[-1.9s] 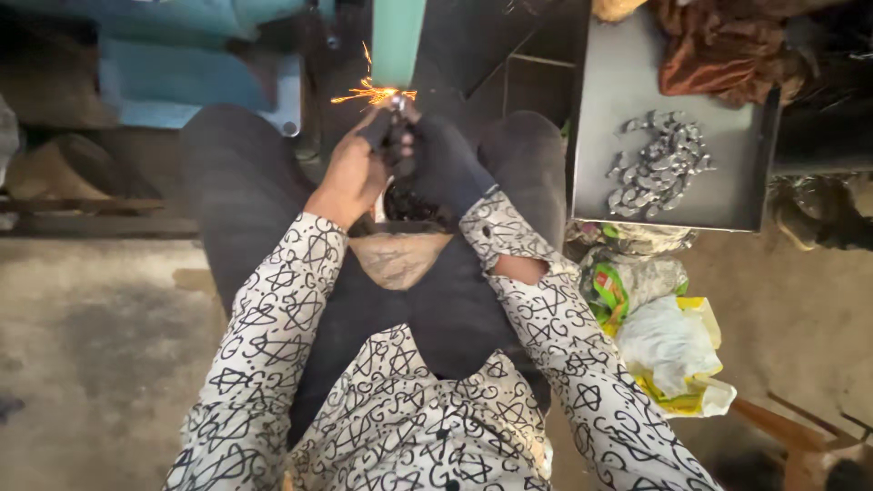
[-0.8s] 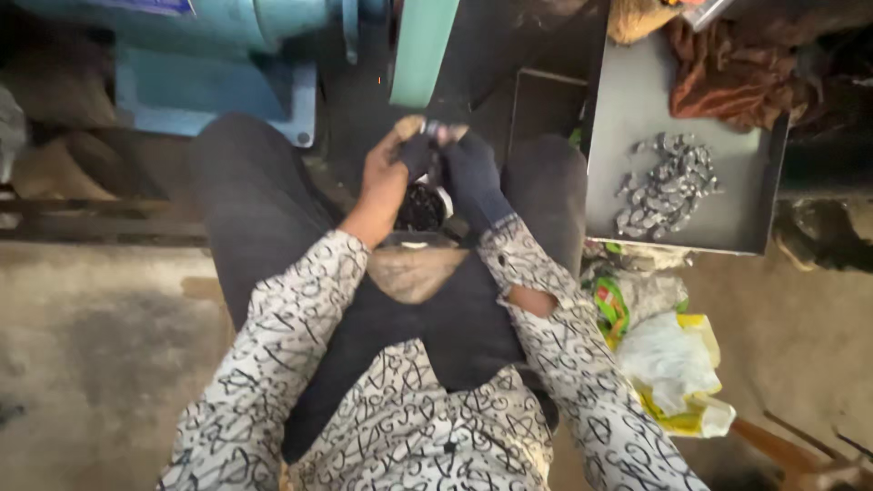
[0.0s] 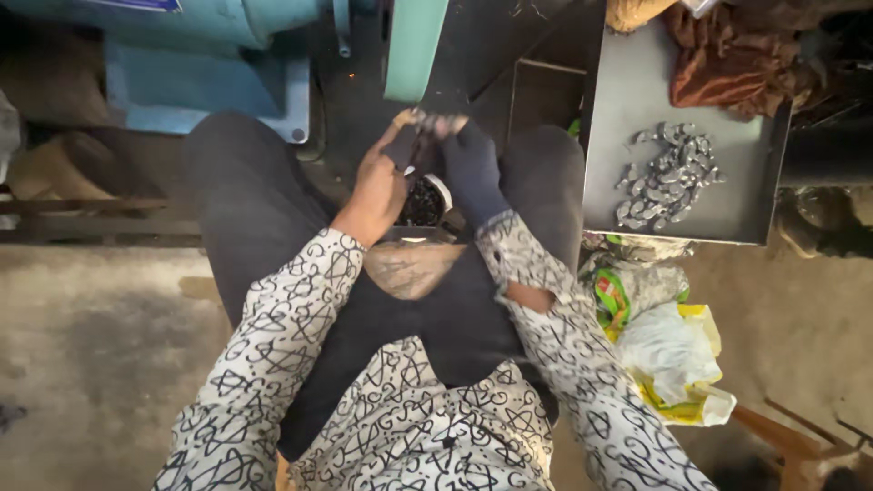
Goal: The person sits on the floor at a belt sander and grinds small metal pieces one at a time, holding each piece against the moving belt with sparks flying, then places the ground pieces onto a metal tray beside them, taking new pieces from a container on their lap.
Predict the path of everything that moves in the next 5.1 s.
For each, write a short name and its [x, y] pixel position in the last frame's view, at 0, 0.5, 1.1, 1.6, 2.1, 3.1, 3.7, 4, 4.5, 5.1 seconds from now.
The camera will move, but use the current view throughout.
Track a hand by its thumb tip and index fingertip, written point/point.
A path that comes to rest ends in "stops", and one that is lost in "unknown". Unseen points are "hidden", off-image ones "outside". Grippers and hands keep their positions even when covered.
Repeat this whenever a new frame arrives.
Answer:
small metal piece: hidden hidden hidden [471, 116] [410, 113] [434, 109] [424, 102] [412, 125] [411, 115] hidden
left hand: [409, 140]/[418, 117] [402, 135]/[411, 118] [414, 212]/[428, 170] [409, 178]/[421, 130] [398, 127]/[417, 131] [416, 142]/[424, 112] [417, 141]/[420, 106] [403, 155]/[411, 114] [402, 152]/[409, 124] [412, 205]/[428, 167]
right hand: [435, 129]/[430, 132] [415, 134]/[413, 132] [652, 129]/[657, 131] [484, 112]/[499, 105] [422, 130]/[414, 141] [443, 106]/[432, 114] [440, 92]/[429, 97] [422, 146]/[422, 144] [421, 146]/[425, 132] [604, 107]/[615, 95]

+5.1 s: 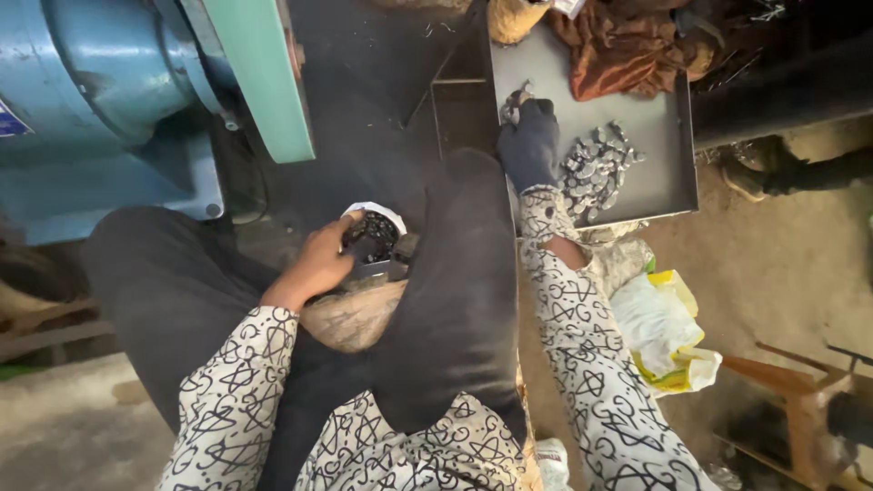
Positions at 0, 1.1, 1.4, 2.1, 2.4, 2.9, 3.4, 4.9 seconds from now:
small metal piece: [514, 109] [309, 170] [310, 214] [319, 196] [329, 155] [310, 164] hidden hidden
small metal piece: [523, 91] [523, 91] [523, 91] [523, 91] [523, 91] [523, 91] hidden [317, 173]
left hand: [348, 253]/[356, 213] [302, 184]/[315, 170] [303, 198]/[311, 190] [304, 204]/[310, 181] [314, 184]/[320, 164] [312, 186]/[321, 169] [350, 253]/[349, 201] [302, 190]/[313, 180]
right hand: [510, 119]/[517, 105] [320, 174]/[318, 185] [312, 220]/[306, 206] [322, 204]/[321, 196] [340, 148]/[333, 156] [325, 187]/[321, 196] [494, 98]/[503, 76] [325, 194]/[321, 199]

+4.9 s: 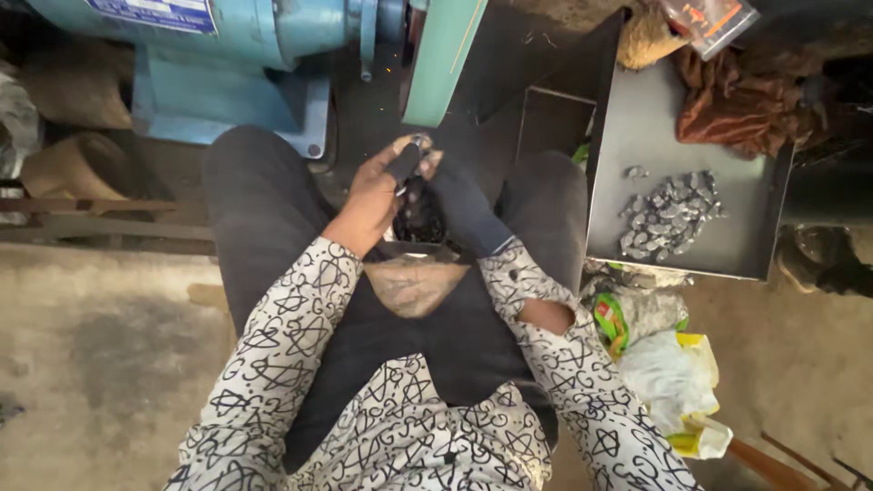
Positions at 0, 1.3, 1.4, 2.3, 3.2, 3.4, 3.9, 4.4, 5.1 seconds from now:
small metal piece: [420, 142] [440, 132] [448, 141] hidden hidden hidden hidden hidden hidden
small metal piece: [636, 172] [636, 172] [636, 172] hidden [425, 171] [429, 138] [415, 174] [445, 141] [437, 133]
left hand: [412, 154]/[424, 147] [427, 154]/[439, 137] [430, 162]/[441, 142] [428, 223]/[446, 177] [403, 158]/[414, 150] [416, 147]/[432, 141] [405, 160]/[410, 154] [432, 163]/[441, 136] [426, 161]/[436, 135]
right hand: [431, 163]/[424, 167] [456, 128]/[446, 125] [459, 144]/[451, 138] [613, 143]/[649, 135] [426, 187]/[412, 188] [435, 144]/[426, 145] [417, 177]/[419, 177] [456, 141]/[444, 149] [457, 120]/[447, 129]

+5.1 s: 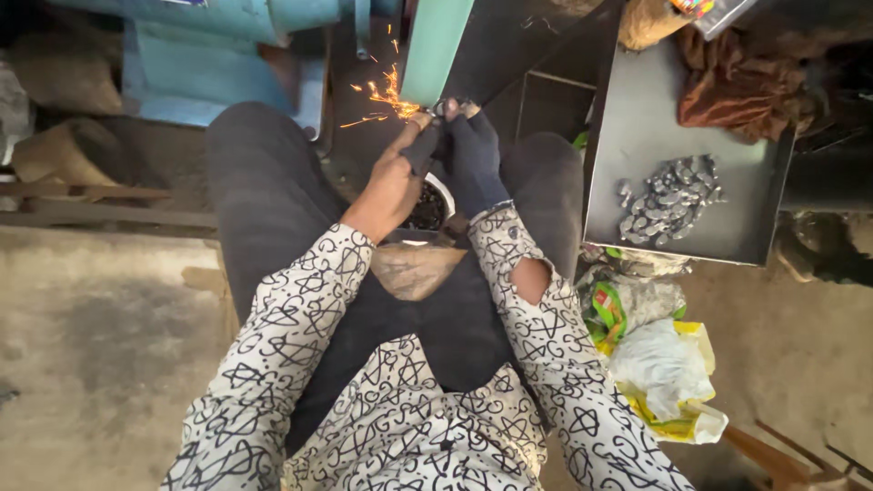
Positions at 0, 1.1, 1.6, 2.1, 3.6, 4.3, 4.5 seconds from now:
small metal piece: [434, 113] [454, 140] hidden hidden hidden hidden hidden
small metal piece: hidden hidden hidden hidden [403, 163] [414, 136] [408, 144]
left hand: [423, 143]/[433, 117] [413, 172]/[424, 142] [468, 264]/[498, 236] [450, 219]/[455, 195] [391, 152]/[394, 125] [402, 147]/[413, 132] [390, 140]/[397, 115]
right hand: [455, 101]/[445, 111] [458, 169]/[468, 145] [627, 202]/[673, 196] [682, 140]/[696, 141] [410, 166]/[398, 169] [420, 150]/[420, 142] [424, 139]/[413, 146]

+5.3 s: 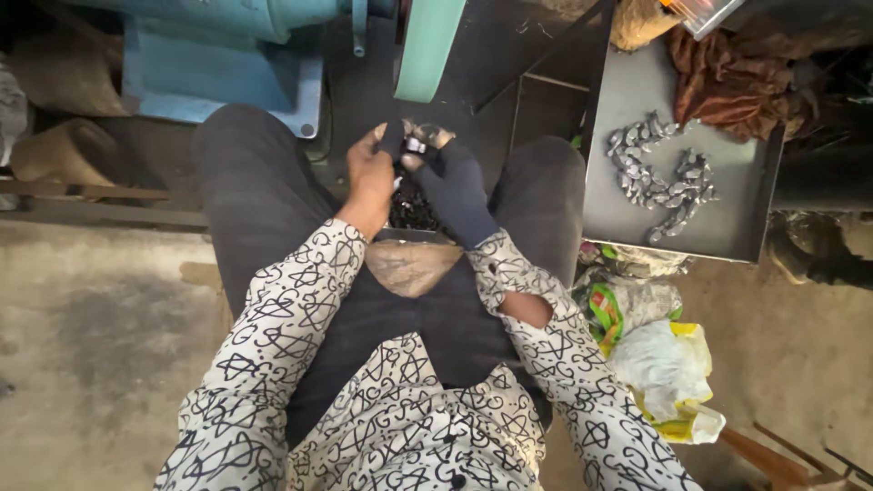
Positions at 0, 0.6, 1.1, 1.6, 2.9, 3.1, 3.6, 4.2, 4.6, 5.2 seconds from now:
small metal piece: [415, 145] [431, 129] [415, 117] hidden hidden hidden hidden hidden hidden hidden
small metal piece: hidden hidden hidden hidden [416, 110] [415, 119] [435, 109] [417, 144] [443, 118] [420, 117]
left hand: [396, 135]/[406, 125] [423, 152]/[429, 117] [405, 140]/[412, 121] [420, 209]/[434, 167] [404, 113]/[422, 117] [406, 129]/[420, 122] [420, 143]/[428, 109] [402, 131]/[412, 121] [422, 136]/[435, 115] [416, 136]/[425, 122]
right hand: [416, 152]/[420, 142] [442, 137]/[440, 140] [422, 135]/[426, 143] [609, 145]/[614, 139] [425, 115]/[419, 132] [425, 135]/[418, 143] [446, 110]/[432, 117] [421, 147]/[424, 138] [454, 121]/[446, 125] [424, 136]/[428, 143]

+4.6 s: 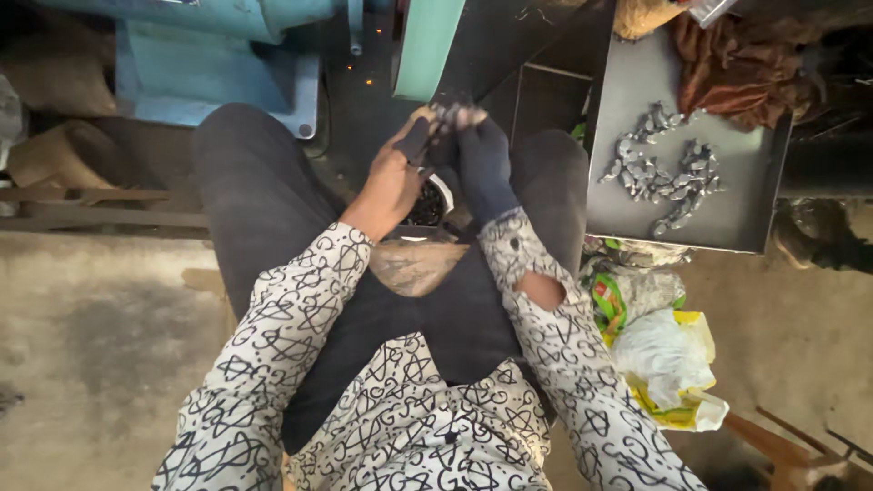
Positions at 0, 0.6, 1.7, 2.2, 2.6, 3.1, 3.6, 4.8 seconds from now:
small metal piece: [442, 115] [419, 114] hidden hidden hidden hidden hidden hidden
small metal piece: hidden hidden [564, 138] [406, 168] [422, 114] [413, 139] [435, 106] [420, 108]
left hand: [422, 133]/[435, 113] [416, 133]/[424, 119] [439, 192]/[451, 161] [394, 141]/[404, 131] [411, 126]/[426, 130] [399, 138]/[410, 129] [429, 133]/[442, 114] [413, 122]/[421, 118]
right hand: [453, 117]/[446, 122] [424, 134]/[428, 140] [581, 125]/[587, 107] [419, 161]/[407, 176] [430, 118]/[418, 128] [421, 151]/[422, 137] [447, 111]/[436, 118] [421, 127]/[413, 142]

